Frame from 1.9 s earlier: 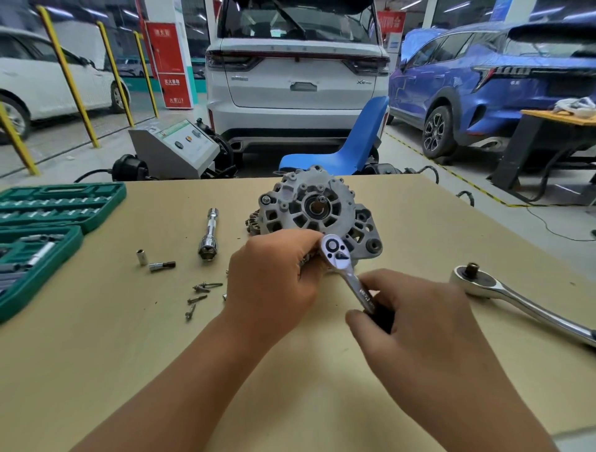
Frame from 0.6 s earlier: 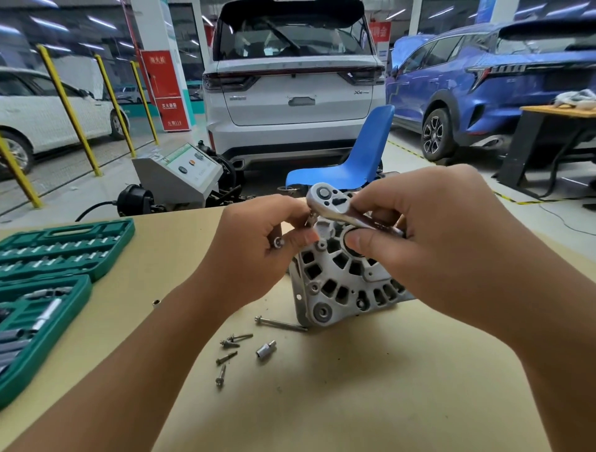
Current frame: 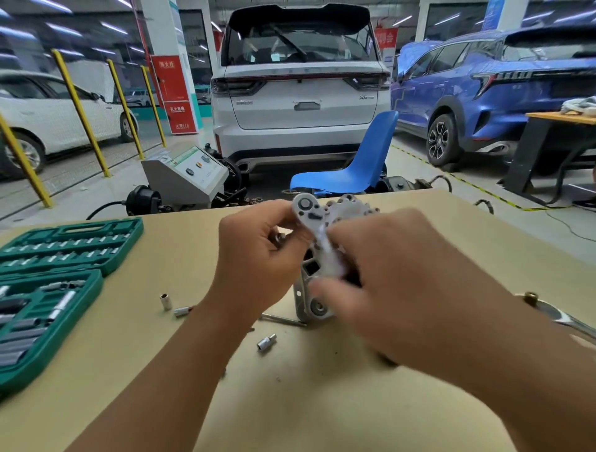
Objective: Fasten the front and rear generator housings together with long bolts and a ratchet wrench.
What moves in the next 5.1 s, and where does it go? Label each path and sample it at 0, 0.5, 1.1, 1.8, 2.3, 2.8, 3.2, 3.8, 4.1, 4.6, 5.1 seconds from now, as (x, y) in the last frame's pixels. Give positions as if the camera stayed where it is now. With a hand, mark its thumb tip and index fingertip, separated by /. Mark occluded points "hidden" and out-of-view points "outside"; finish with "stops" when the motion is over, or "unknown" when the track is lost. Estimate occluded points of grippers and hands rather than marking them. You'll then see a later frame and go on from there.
small ratchet wrench with dark green grip: (333, 266) (357, 225) (353, 257) (358, 241) (335, 278) (368, 211) (344, 242) (409, 261) (498, 321) (523, 364) (522, 371)
silver generator housing: (337, 256) (341, 262) (335, 258) (335, 264) (333, 258) (342, 261) (336, 261) (349, 257) (358, 259) (346, 254) (346, 254)
long steel bolt: (278, 239) (282, 243) (281, 244) (284, 246) (285, 248) (285, 247) (283, 246) (279, 253) (283, 261) (326, 260) (374, 258)
left hand: (313, 218)/(316, 226) (312, 222)/(317, 219) (310, 222)/(315, 217) (309, 218)/(311, 232) (316, 220)/(316, 246) (313, 216)/(311, 215) (312, 219)/(318, 227) (325, 236)/(300, 208) (320, 247)/(327, 229) (272, 213)/(288, 207) (384, 254)/(378, 236)
right hand: (302, 276)/(345, 283) (341, 222)/(336, 216) (335, 255)/(334, 254) (346, 236)/(341, 218) (314, 272)/(334, 274) (366, 219)/(356, 201) (332, 252)/(343, 251) (373, 240)/(365, 197) (490, 264)/(489, 265) (526, 294)/(534, 310) (514, 310)/(515, 315)

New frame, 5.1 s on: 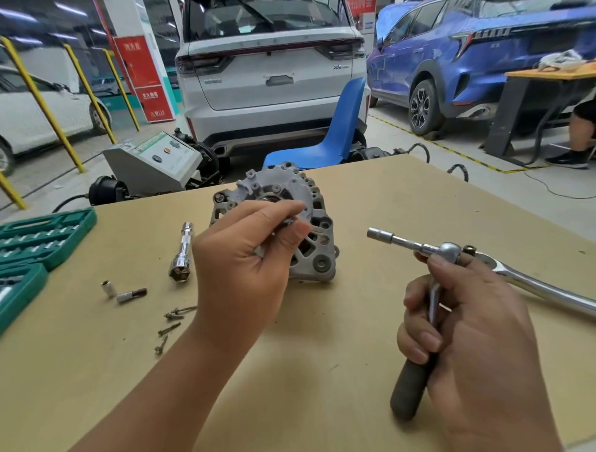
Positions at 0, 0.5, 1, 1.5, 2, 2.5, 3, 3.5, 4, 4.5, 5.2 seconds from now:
small ratchet wrench with dark green grip: (432, 319) (425, 319) (420, 322) (419, 324) (406, 322) (409, 319) (399, 275) (356, 203) (344, 193) (358, 201) (354, 228)
silver generator housing: (275, 222) (275, 222) (270, 222) (267, 222) stops
long steel bolt: (289, 222) (317, 215) (327, 222) (324, 223) hidden hidden hidden hidden hidden hidden hidden
left hand: (297, 216)/(293, 198) (313, 211)/(312, 195) (325, 226)/(314, 185) (331, 229)/(314, 195) (320, 218)/(321, 220) (310, 224)/(317, 226) (314, 221)/(316, 218) (316, 221)/(316, 215) (319, 195)/(322, 225) (323, 200)/(318, 218) (318, 204)/(317, 235)
right hand: (428, 261)/(426, 265) (413, 268)/(421, 271) (403, 269)/(416, 276) (402, 269)/(412, 276) (392, 273)/(399, 274) (395, 270)/(404, 273) (374, 191)/(361, 214) (334, 180)/(332, 205) (315, 198)/(325, 223) (347, 203)/(341, 197) (344, 218)/(330, 205)

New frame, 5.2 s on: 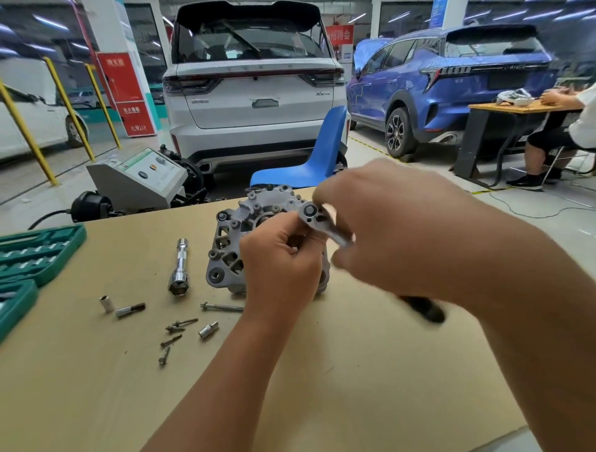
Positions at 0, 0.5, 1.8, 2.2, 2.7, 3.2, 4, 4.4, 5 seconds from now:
small ratchet wrench with dark green grip: (349, 244) (387, 199) (354, 281) (337, 291) (391, 256) (373, 259) (330, 290) (363, 261) (364, 262)
left hand: (315, 223)/(314, 250) (321, 220)/(322, 227) (323, 222)/(320, 242) (316, 230)/(320, 233) (319, 226)/(320, 238) (323, 220)/(319, 237) (323, 223)/(318, 246) (319, 228)/(320, 245) (325, 222)/(323, 234)
right hand: (341, 236)/(329, 225) (372, 210)/(386, 169) (335, 313)/(336, 255) (318, 336)/(313, 283) (382, 276)/(370, 222) (331, 291)/(341, 245) (313, 304)/(317, 263) (343, 262)/(338, 226) (350, 267)/(341, 247)

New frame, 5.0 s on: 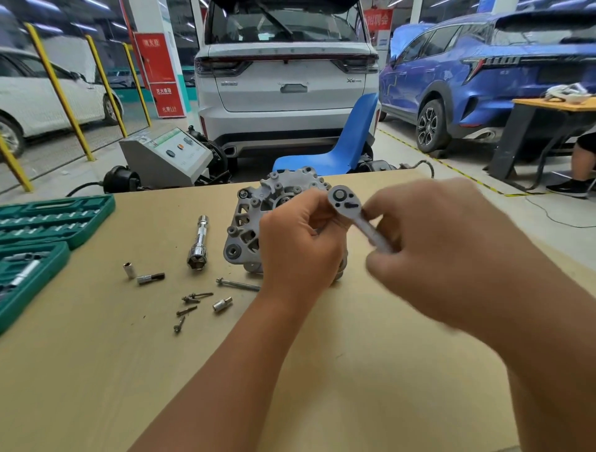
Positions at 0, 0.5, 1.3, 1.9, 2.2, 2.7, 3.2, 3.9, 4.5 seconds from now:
small ratchet wrench with dark green grip: (386, 248) (396, 214) (397, 233) (385, 255) (375, 263) (408, 208) (397, 234) (410, 232) (417, 218)
right hand: (371, 252)/(362, 231) (383, 235)/(373, 211) (378, 239)/(359, 212) (367, 250)/(362, 238) (360, 259)/(366, 249) (396, 226)/(381, 214) (382, 237)/(368, 226) (394, 239)/(381, 216) (411, 232)/(395, 194)

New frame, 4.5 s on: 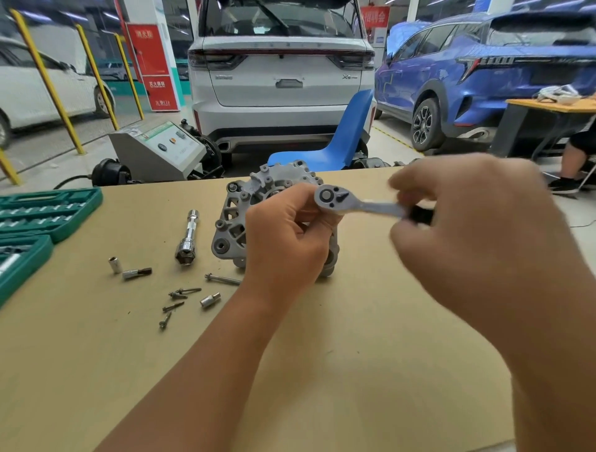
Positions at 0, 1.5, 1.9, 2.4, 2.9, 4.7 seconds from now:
small ratchet wrench with dark green grip: (408, 212) (405, 205) (373, 262) (403, 212) (403, 180) (387, 216)
left hand: (334, 204)/(335, 212) (336, 201)/(330, 222) (326, 210)/(329, 226) (338, 203)/(335, 213) (340, 201)/(335, 208) (333, 207)/(331, 213)
right hand: (401, 227)/(386, 188) (398, 217)/(369, 194) (356, 256)/(354, 231) (395, 211)/(373, 195) (402, 198)/(395, 186) (385, 211)/(371, 207)

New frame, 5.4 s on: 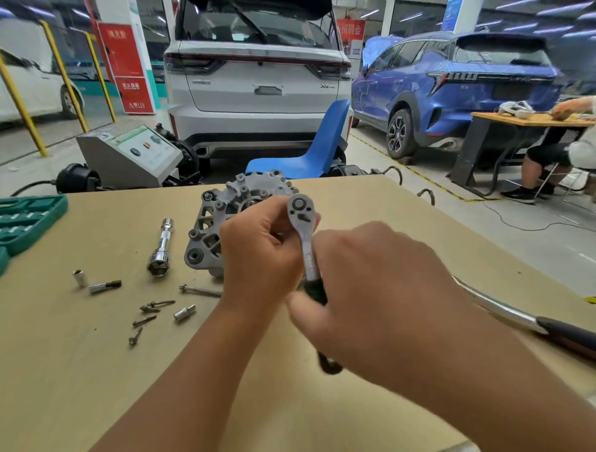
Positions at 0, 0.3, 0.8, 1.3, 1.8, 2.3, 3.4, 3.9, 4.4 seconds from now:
small ratchet wrench with dark green grip: (314, 281) (320, 219) (320, 234) (342, 231) (354, 240) (351, 247) (369, 207) (342, 252) (294, 289)
left hand: (311, 218)/(314, 222) (309, 215)/(308, 226) (306, 220)/(309, 228) (314, 213)/(313, 221) (312, 211)/(308, 221) (305, 213)/(302, 227) (305, 214)/(303, 221) (303, 211)/(298, 227) (309, 218)/(304, 227)
right hand: (293, 286)/(332, 272) (310, 239)/(325, 234) (306, 263)/(337, 258) (337, 232)/(344, 233) (342, 232)/(347, 239) (347, 243)/(331, 241) (392, 223)/(380, 205) (323, 280)/(333, 257) (277, 339)/(289, 254)

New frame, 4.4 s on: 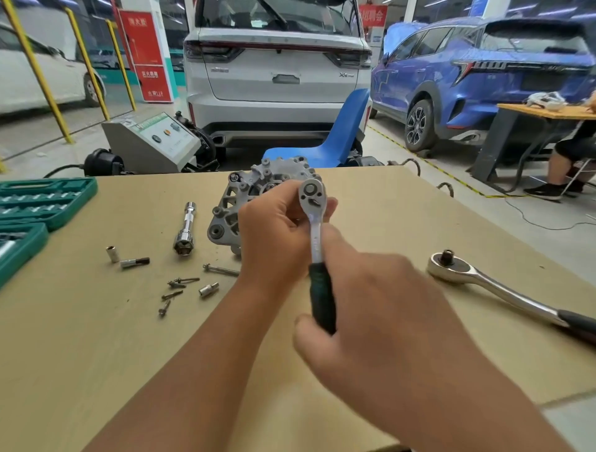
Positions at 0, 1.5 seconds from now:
small ratchet wrench with dark green grip: (319, 267) (384, 228)
right hand: (302, 312)/(314, 234) (386, 246)/(364, 206)

